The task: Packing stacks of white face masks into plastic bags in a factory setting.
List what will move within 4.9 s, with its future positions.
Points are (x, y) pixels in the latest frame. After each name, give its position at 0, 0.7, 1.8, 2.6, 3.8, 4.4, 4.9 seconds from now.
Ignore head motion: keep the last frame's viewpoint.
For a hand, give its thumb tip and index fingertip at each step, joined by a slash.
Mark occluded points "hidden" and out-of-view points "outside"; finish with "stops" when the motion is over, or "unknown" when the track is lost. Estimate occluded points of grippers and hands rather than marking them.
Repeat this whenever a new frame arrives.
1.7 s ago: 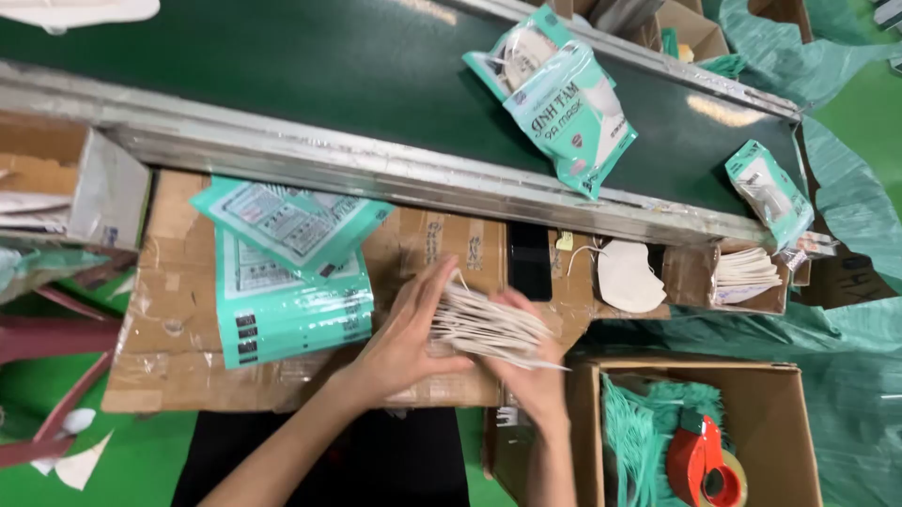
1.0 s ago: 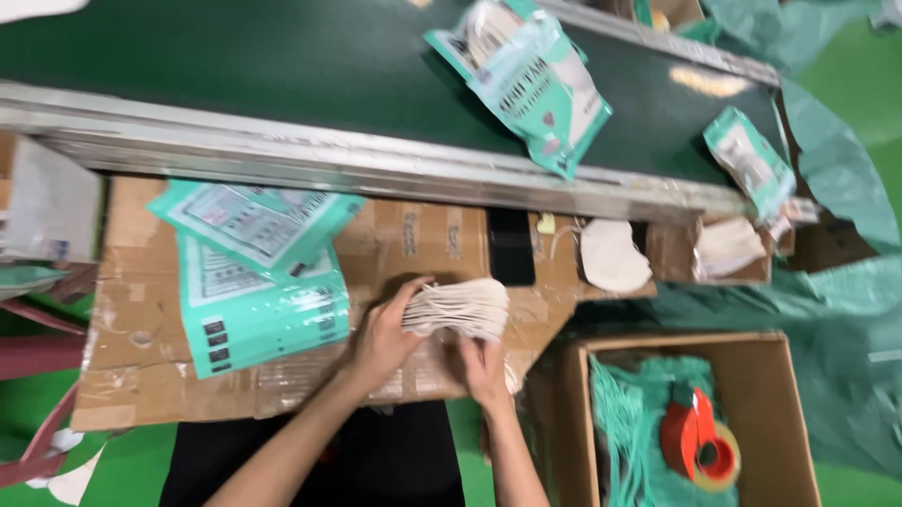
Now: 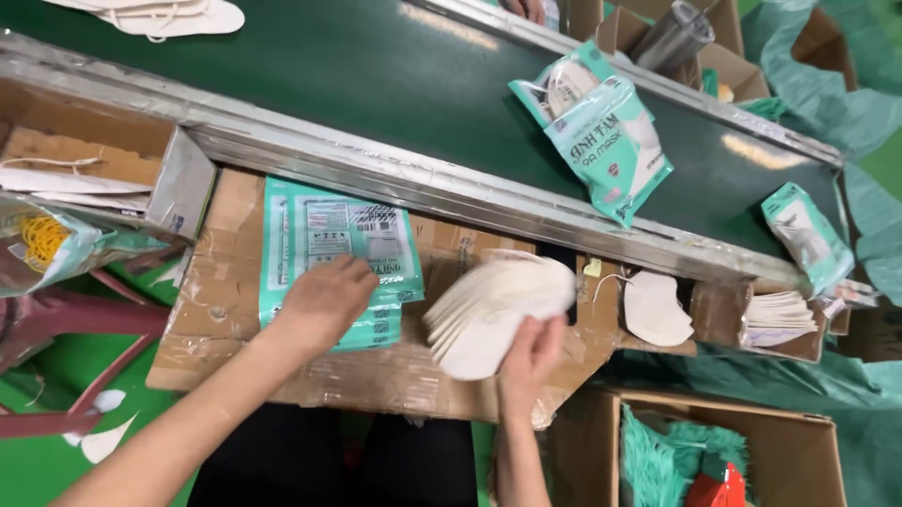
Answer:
stack of white face masks: (496, 313) (402, 322) (451, 340) (435, 378) hidden hidden hidden
teal plastic mask bag: (352, 253) (376, 254) (445, 341) (431, 368) (636, 153) stops
stack of white face masks: (162, 14) (162, 14) (162, 14) (162, 14) (369, 46) (524, 334) (505, 335)
left hand: (362, 299)/(367, 286) (386, 304)/(395, 287) (439, 351)/(447, 309) (408, 325)/(407, 320) (390, 81)/(398, 63) (495, 383)/(485, 287) (475, 355)/(470, 299)
right hand: (529, 315)/(536, 296) (414, 291)/(434, 281) (463, 347)/(481, 333) (520, 330)/(517, 321) (538, 258)/(553, 229) (492, 366)/(539, 312) (508, 349)/(513, 324)

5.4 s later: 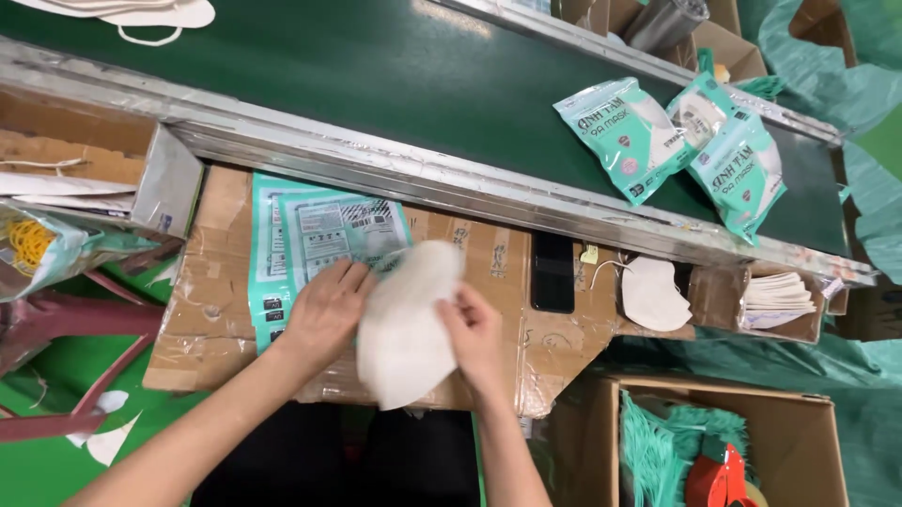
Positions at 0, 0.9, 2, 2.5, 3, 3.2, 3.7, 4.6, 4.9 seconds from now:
stack of white face masks: (409, 324) (396, 323) hidden hidden (426, 414) (460, 317) hidden hidden hidden
teal plastic mask bag: (345, 242) (359, 247) (432, 314) (414, 280) (521, 319) (549, 301) (618, 181) stops
stack of white face masks: (120, 13) (120, 13) (120, 13) (120, 13) (120, 13) (120, 13) (400, 74) (510, 347) (504, 340)
left hand: (356, 304)/(366, 288) (388, 321)/(371, 297) (268, 378)/(256, 361) (354, 329)/(336, 343) (455, 333)/(445, 320) (470, 276)/(459, 241) (415, 123)/(438, 96) (490, 379)/(484, 292) (472, 347)/(483, 298)
right hand: (452, 300)/(448, 281) (416, 303)/(436, 279) (469, 308)/(464, 284) unknown

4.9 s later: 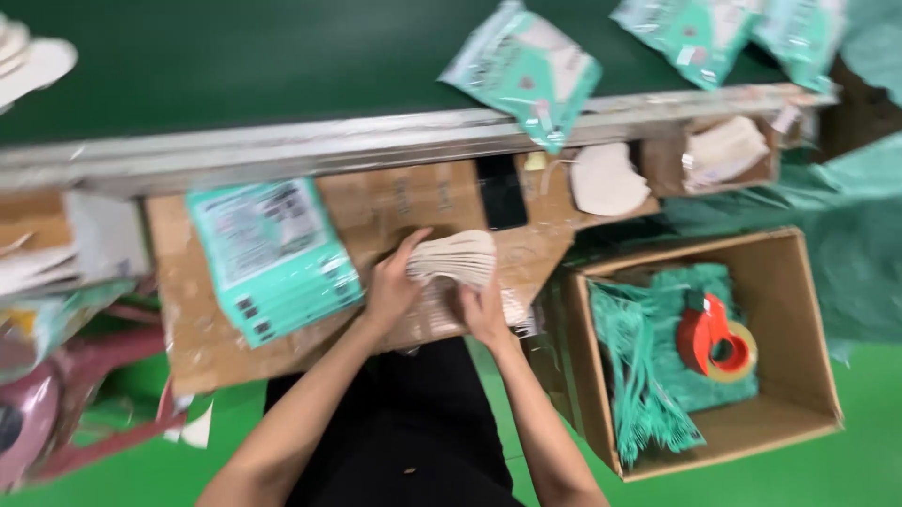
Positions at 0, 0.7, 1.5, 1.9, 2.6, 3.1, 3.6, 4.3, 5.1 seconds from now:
stack of white face masks: (451, 259) (319, 271) (321, 270) (318, 259) (325, 217) (378, 207) (382, 242) (388, 296) hidden
teal plastic mask bag: (265, 239) (258, 218) (254, 218) (281, 191) (319, 199) (362, 216) (347, 270) (383, 282) (388, 310)
left hand: (430, 272)/(426, 225) (280, 279)/(290, 259) (286, 258)/(285, 248) (308, 267)/(301, 255) (347, 269)/(350, 254) (348, 249)/(345, 205) (394, 268)/(396, 248) (318, 278)/(318, 267) (343, 306)/(341, 296)
right hand: (455, 281)/(459, 250) (358, 243)/(353, 233) (352, 246)/(353, 236) (359, 241)/(364, 217) (388, 270)/(382, 261) (426, 265)/(437, 240) (412, 294)/(420, 274) (453, 248)/(455, 253) (396, 299)/(404, 287)

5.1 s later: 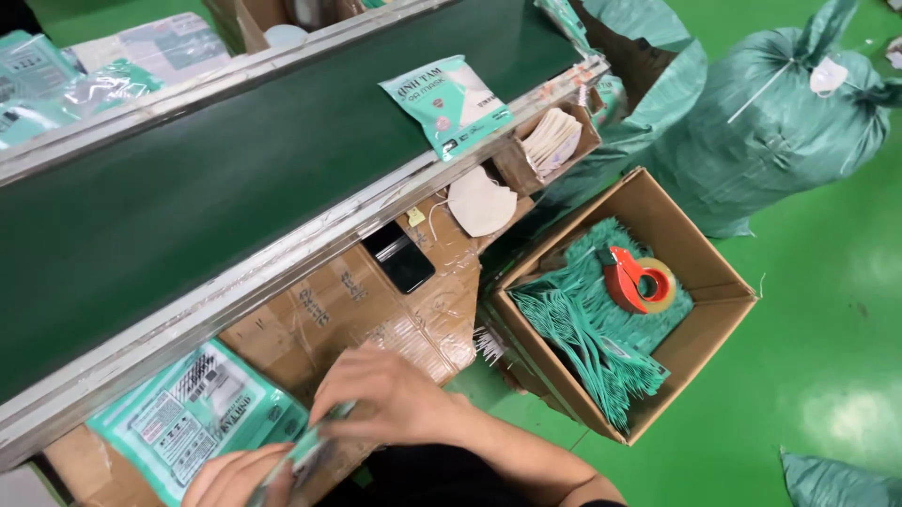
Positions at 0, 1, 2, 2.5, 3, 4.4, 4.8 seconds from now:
stack of white face masks: hidden (329, 227) (432, 102) stops
teal plastic mask bag: (307, 458) (329, 223) (435, 107) stops
stack of white face masks: hidden outside outside outside outside (347, 355) (321, 362)
teal plastic mask bag: (194, 415) (194, 415) (193, 409) (164, 425) (177, 422) (177, 422) (172, 432)
pile of empty teal plastic bags: (197, 422) (197, 422) (206, 423) (173, 447) (167, 459) stops
left hand: (287, 457)/(280, 449) (119, 485)/(70, 461) (156, 449)/(113, 443) (107, 464)/(28, 467) (99, 265)/(86, 233) (365, 371)/(326, 341) (225, 467)/(219, 445)
right hand: (324, 431)/(325, 416) (330, 269)/(321, 255) (216, 379)/(218, 339) (275, 334)/(259, 327) (313, 332)/(309, 314) (389, 347)/(388, 325) (366, 333)/(362, 321)

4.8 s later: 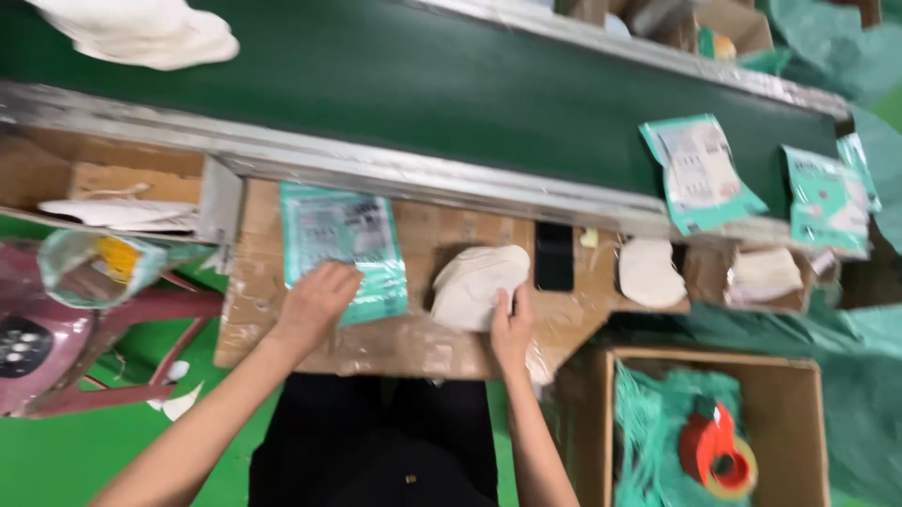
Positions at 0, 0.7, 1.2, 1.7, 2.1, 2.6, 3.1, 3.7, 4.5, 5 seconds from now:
stack of white face masks: (476, 286) (404, 298) (417, 279) (415, 246) (450, 312) (430, 338) (417, 347) (579, 136) stops
teal plastic mask bag: (341, 242) (371, 238) (374, 227) (406, 240) (432, 305) (421, 321) (412, 332) (583, 139) stops
stack of white face masks: (141, 31) (141, 31) (141, 31) (141, 31) (141, 31) (141, 31) (141, 31) (346, 47) (480, 313) (480, 299)
left hand: (348, 295)/(360, 278) (375, 276)/(377, 268) (390, 281)/(376, 265) (447, 372)/(448, 359) (404, 299)/(409, 281) (359, 292)/(362, 277) (394, 314)/(396, 304) (366, 87)/(378, 44) (476, 347)/(458, 261) (466, 314)/(454, 258)
right hand: (500, 293)/(502, 282) (408, 283)/(419, 271) (430, 272)/(443, 252) (452, 291)/(446, 287) (481, 322)/(491, 305) (508, 296)/(508, 301) (448, 316)/(454, 306) (511, 251)/(510, 237) (473, 333)/(503, 283) (485, 321)/(501, 288)

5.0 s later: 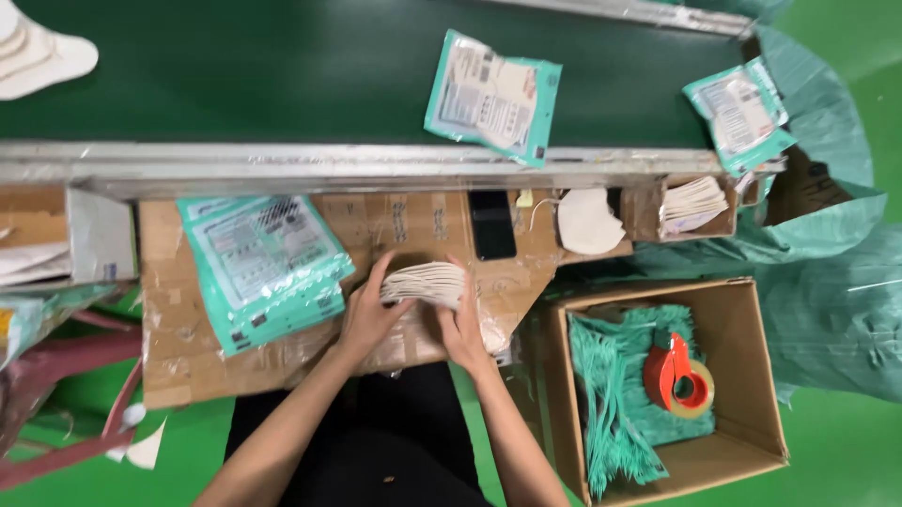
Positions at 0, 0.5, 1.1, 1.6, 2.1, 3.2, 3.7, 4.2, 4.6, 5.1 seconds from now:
stack of white face masks: (424, 283) (428, 272) (373, 280) (325, 307) (346, 304) (377, 318) (380, 345) (385, 356) (341, 331) (473, 62)
teal plastic mask bag: (271, 256) (267, 256) (262, 253) (249, 254) (293, 246) (372, 314) (371, 329) (379, 341) (336, 316) (471, 63)
left hand: (414, 301)/(390, 246) (293, 306)/(302, 282) (286, 323)/(294, 292) (294, 300)/(293, 288) (315, 310)/(308, 304) (353, 322)/(352, 284) (279, 300)/(280, 291) (335, 321)/(326, 316) (269, 289)/(262, 272) (365, 348)/(359, 307)
right hand: (434, 304)/(443, 268) (446, 279)/(452, 262) (406, 268)/(392, 255) (344, 284)/(349, 266) (363, 281)/(368, 266) (380, 330)/(384, 306) (431, 283)/(433, 285) (396, 312)/(398, 308) (382, 329)/(380, 297) (435, 207)/(445, 175)

